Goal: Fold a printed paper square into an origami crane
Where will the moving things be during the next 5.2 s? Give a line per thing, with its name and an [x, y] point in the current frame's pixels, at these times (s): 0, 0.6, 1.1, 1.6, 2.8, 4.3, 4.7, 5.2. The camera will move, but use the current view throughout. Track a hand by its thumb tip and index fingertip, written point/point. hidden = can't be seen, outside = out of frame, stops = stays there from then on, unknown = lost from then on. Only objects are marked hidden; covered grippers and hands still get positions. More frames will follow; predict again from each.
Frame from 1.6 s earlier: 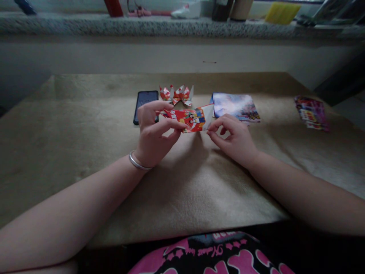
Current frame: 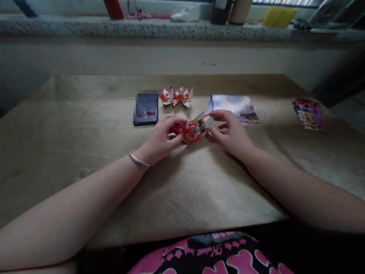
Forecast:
red and white printed origami paper: [193, 129] [198, 129] [198, 132] [201, 132] [195, 134] [195, 132] [195, 130] [195, 128]
left hand: [181, 136]/[187, 125] [187, 139]/[189, 136] [190, 143]/[193, 140] [192, 142]/[195, 139] [191, 140]/[190, 131] [191, 143]/[184, 110] [191, 139]/[175, 104] [186, 134]/[186, 121]
right hand: [210, 130]/[209, 117] [211, 132]/[212, 126] [208, 135]/[214, 129] [206, 133]/[208, 112] [203, 143]/[199, 118] [206, 133]/[204, 126] [206, 136]/[207, 114] [205, 128]/[207, 120]

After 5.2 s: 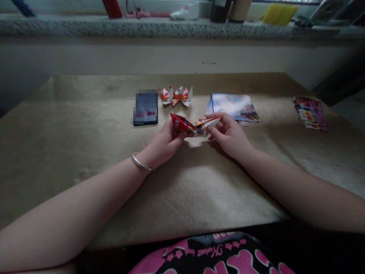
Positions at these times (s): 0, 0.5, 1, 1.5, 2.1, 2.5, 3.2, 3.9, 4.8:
left hand: [187, 135]/[186, 121] [188, 134]/[187, 126] [191, 133]/[192, 129] [193, 135]/[190, 132] [192, 136]/[189, 138] [191, 139]/[190, 140] [186, 127]/[185, 122] [196, 137]/[194, 132] [195, 140]/[193, 122]
right hand: [205, 129]/[208, 120] [202, 135]/[204, 125] [203, 132]/[201, 128] [201, 132]/[201, 131] [198, 136]/[197, 135] [195, 140]/[192, 139] [209, 124]/[209, 123] [199, 131]/[201, 132] [195, 140]/[197, 129]

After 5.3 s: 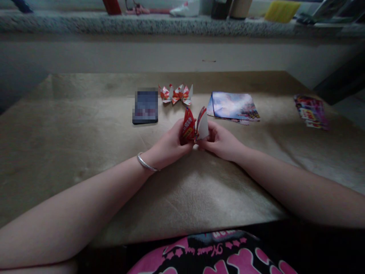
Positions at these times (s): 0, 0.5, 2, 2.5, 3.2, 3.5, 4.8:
red and white printed origami paper: [195, 127] [195, 127] [197, 133] [196, 135] [198, 136] [198, 138] [196, 136]
left hand: [195, 145]/[197, 122] [196, 141]/[193, 119] [196, 132]/[194, 131] [194, 133]/[193, 132] [195, 136]/[197, 136] [195, 138]/[197, 139] [196, 134]/[192, 131]
right hand: [193, 146]/[196, 134] [193, 141]/[197, 130] [201, 131]/[203, 130] [200, 134]/[202, 132] [202, 137]/[201, 137] [202, 140]/[200, 140] [194, 137]/[199, 136]

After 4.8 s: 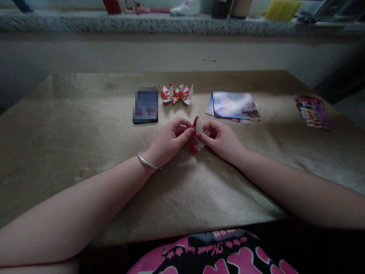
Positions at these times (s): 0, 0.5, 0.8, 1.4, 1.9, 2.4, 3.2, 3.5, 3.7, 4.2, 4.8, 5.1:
left hand: [196, 133]/[192, 130] [193, 138]/[191, 124] [190, 139]/[193, 136] [190, 141]/[193, 141] [190, 141]/[193, 141] [189, 141]/[192, 142] [189, 142]/[195, 139] [187, 143]/[195, 138] [187, 144]/[194, 141] [183, 146]/[195, 142] [190, 146]/[198, 136] [189, 146]/[197, 136]
right hand: [194, 136]/[200, 135] [197, 138]/[202, 122] [199, 139]/[199, 132] [200, 145]/[195, 148] [203, 150]/[195, 153] [204, 142]/[197, 144] [201, 143]/[193, 139] [201, 143]/[190, 139] [203, 142]/[193, 133] [200, 140]/[193, 128] [196, 135]/[193, 121] [201, 131]/[195, 121]

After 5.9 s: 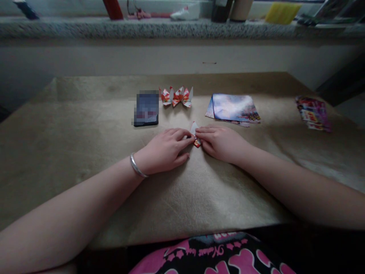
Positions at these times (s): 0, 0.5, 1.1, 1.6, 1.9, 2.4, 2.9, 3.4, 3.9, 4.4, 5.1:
red and white printed origami paper: [196, 135] [197, 136] [197, 135] [192, 141] stops
left hand: [188, 154]/[196, 140] [187, 152]/[197, 140] [185, 147]/[195, 140] [185, 146]/[189, 142] [186, 145]/[185, 145] [179, 140]/[181, 139] [180, 141]/[186, 134] [184, 143]/[182, 143] [176, 141]/[175, 143] [173, 140]/[172, 142] [178, 140]/[179, 139]
right hand: [200, 141]/[194, 138] [199, 132]/[192, 124] [201, 139]/[203, 137] [202, 146]/[195, 141] [198, 146]/[197, 144] [199, 142]/[200, 141] [198, 143]/[196, 136] [195, 143]/[196, 143] [204, 143]/[205, 144] [205, 143]/[205, 145] [204, 141]/[203, 141]

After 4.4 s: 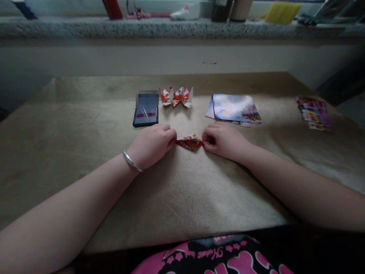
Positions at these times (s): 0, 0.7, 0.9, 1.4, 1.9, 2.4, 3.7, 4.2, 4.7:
left hand: [173, 140]/[171, 142] [177, 139]/[179, 138] [179, 139]/[181, 136] [185, 143]/[181, 142] [179, 141]/[179, 141] [179, 141]/[181, 142] [178, 145]/[183, 145] [179, 145]/[184, 145] [177, 140]/[182, 141]
right hand: [206, 143]/[206, 144] [204, 141]/[203, 140] [202, 146]/[198, 144] [197, 140]/[198, 139] [198, 140]/[197, 140] [197, 141]/[195, 141] [206, 142]/[199, 145] [209, 138]/[203, 139] [202, 143]/[196, 144]

